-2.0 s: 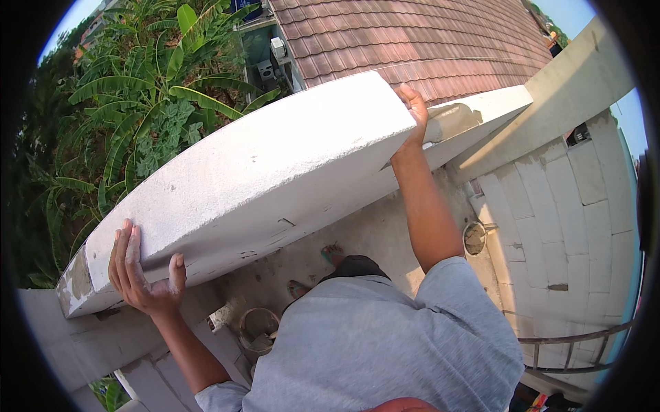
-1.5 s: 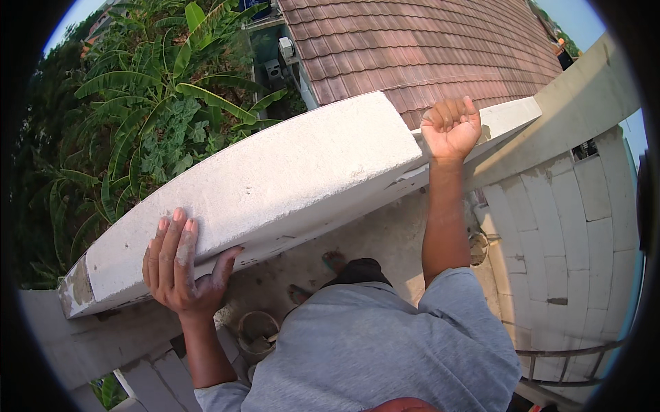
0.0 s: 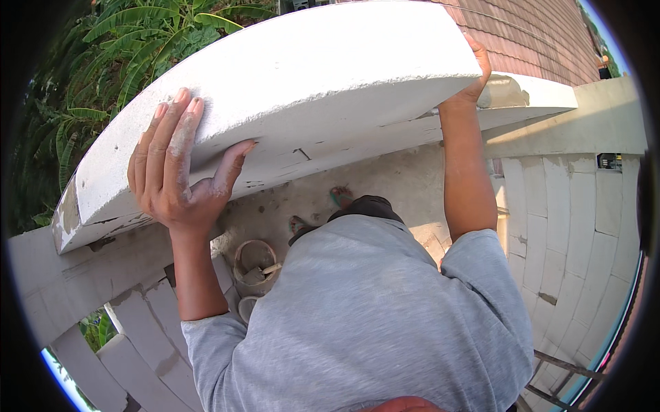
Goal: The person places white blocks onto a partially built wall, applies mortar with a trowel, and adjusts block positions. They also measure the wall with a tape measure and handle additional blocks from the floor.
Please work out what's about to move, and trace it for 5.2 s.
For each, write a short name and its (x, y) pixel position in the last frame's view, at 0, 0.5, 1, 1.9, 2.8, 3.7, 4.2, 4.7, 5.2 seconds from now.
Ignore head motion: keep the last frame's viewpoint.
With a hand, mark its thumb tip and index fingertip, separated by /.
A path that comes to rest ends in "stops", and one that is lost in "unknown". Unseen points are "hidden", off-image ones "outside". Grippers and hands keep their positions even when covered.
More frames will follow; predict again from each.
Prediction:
large white wall block: (278, 93) (223, 110) (87, 280) (89, 261) (296, 95) (293, 96) (256, 107) (194, 260) (140, 316)
left hand: (246, 139)/(205, 105) (250, 139)/(210, 105) (199, 156)/(143, 132) (163, 171)/(119, 157) (141, 184)/(102, 172) (173, 190)/(122, 160) (182, 177)/(137, 151) (207, 161)/(145, 148) (325, 269)/(320, 273)

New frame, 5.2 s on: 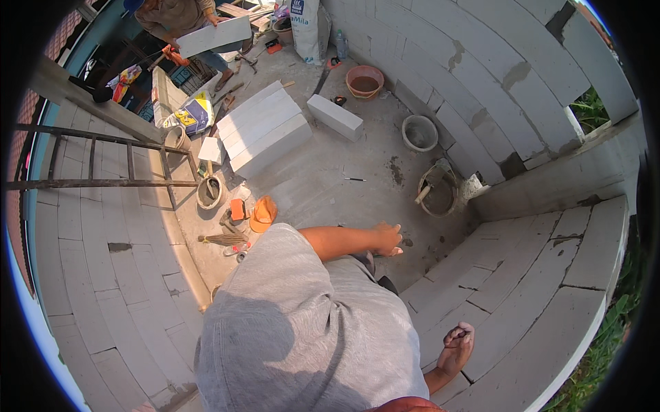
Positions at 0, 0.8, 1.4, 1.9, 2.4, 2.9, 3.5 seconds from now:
left hand: (400, 253)/(398, 240) (292, 270)/(290, 266) (270, 236)/(264, 237) (269, 249)/(265, 252) (282, 279)/(279, 281) (277, 297)/(272, 302) (269, 274)/(265, 282)
right hand: (468, 338)/(463, 327) (393, 279)/(395, 281) (372, 234)/(378, 238) (370, 218)/(380, 217) (394, 251)/(403, 249) (382, 241)/(391, 239) (327, 229)/(336, 224)

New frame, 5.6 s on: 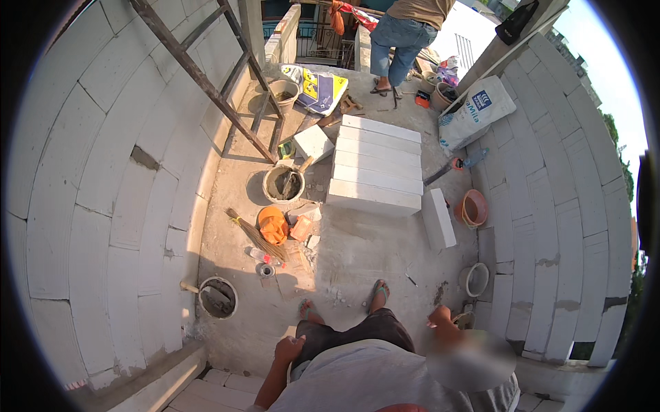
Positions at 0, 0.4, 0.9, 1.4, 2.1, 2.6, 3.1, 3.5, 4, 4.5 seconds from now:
left hand: (306, 339)/(293, 342) (257, 320)/(250, 320) (287, 323)/(282, 325) (297, 334)/(288, 336) (291, 338)/(285, 339) (278, 333)/(271, 333) (278, 330)/(273, 331) (291, 327)/(286, 326) (302, 337)/(296, 336) (326, 339)/(320, 333)
right hand: (427, 317)/(433, 314) (416, 349)/(417, 346) (413, 342)/(413, 342) (422, 353)/(421, 356) (415, 355)/(418, 353) (408, 355)/(410, 354) (403, 359)/(405, 358) (408, 351)/(410, 349) (391, 327)/(395, 310) (416, 323)/(420, 309)

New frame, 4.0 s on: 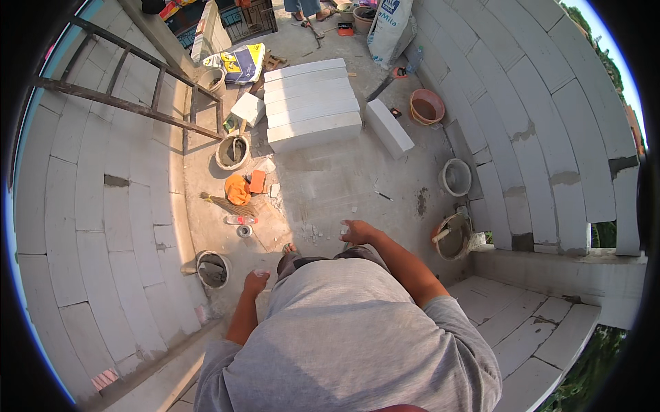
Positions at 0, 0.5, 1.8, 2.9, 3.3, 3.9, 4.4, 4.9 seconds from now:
left hand: (268, 273)/(267, 274) (290, 269)/(287, 265) (361, 149)/(352, 129) (271, 288)/(265, 284) (257, 326)/(254, 330) (254, 313)/(250, 313) (260, 298)/(257, 300) (263, 222)/(260, 220)
right hand: (342, 239)/(345, 223) (379, 232)/(382, 218) (403, 257)/(407, 250) (396, 268)/(401, 266) (386, 264)/(392, 268) (377, 274)/(382, 267) (384, 269)/(389, 266) (392, 259)/(395, 262)

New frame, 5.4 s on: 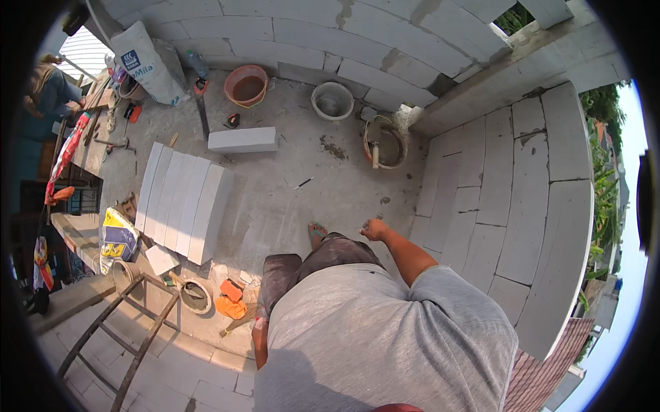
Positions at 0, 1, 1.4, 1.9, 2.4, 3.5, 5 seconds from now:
mortar bucket with yellow-green handle: (385, 142) (385, 142) (385, 142) (385, 142) (385, 142) (385, 142) (395, 262)
steel trowel with pale wooden handle: (374, 145) (374, 145) (374, 145) (374, 145) (374, 145) (385, 118) (434, 257)
left hand: (262, 310)/(262, 310) (217, 227)/(215, 229) (241, 250)/(237, 247) (262, 243)/(257, 245) (296, 234)/(285, 230) (326, 249)/(313, 244) (231, 297)/(226, 298)
right hand: (362, 233)/(368, 228) (339, 295)/(340, 302) (349, 281)/(357, 278) (360, 199)/(365, 196) (388, 187)/(394, 185) (377, 120)/(380, 120) (415, 265)/(418, 265)

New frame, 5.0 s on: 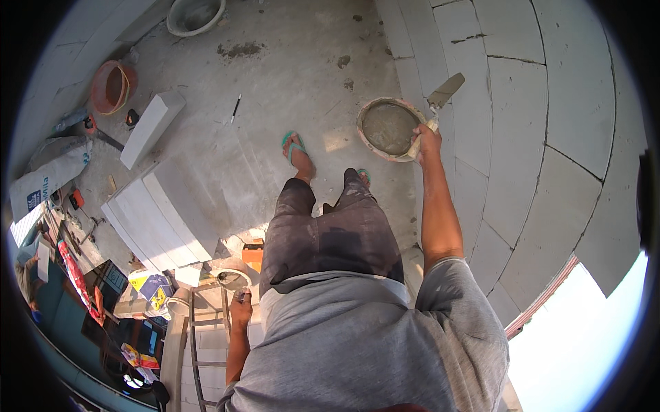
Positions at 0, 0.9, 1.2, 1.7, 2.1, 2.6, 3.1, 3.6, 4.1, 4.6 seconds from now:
mortar bucket with yellow-green handle: (391, 129) (401, 165) stops
steel trowel with pale wooden handle: (437, 105) (431, 187) (424, 185) (406, 175) (392, 171) (400, 177) (399, 196) (429, 229) (549, 307) (523, 314)
left hand: (248, 290)/(248, 291) (352, 278)/(333, 266) (347, 280)/(331, 264) (346, 280)/(331, 265) (343, 280)/(328, 265) (344, 282)/(328, 267) (344, 282)/(331, 267) (339, 275)/(326, 260) (278, 232)/(272, 225) (281, 229)/(272, 227)
right hand: (417, 128)/(421, 124) (423, 205)/(425, 204) (426, 197)/(429, 194) (414, 186)/(415, 184) (390, 178)/(390, 180) (402, 188)/(402, 189) (404, 206)/(403, 209) (432, 241)/(428, 248) (538, 322)/(528, 324) (512, 325)/(513, 325)

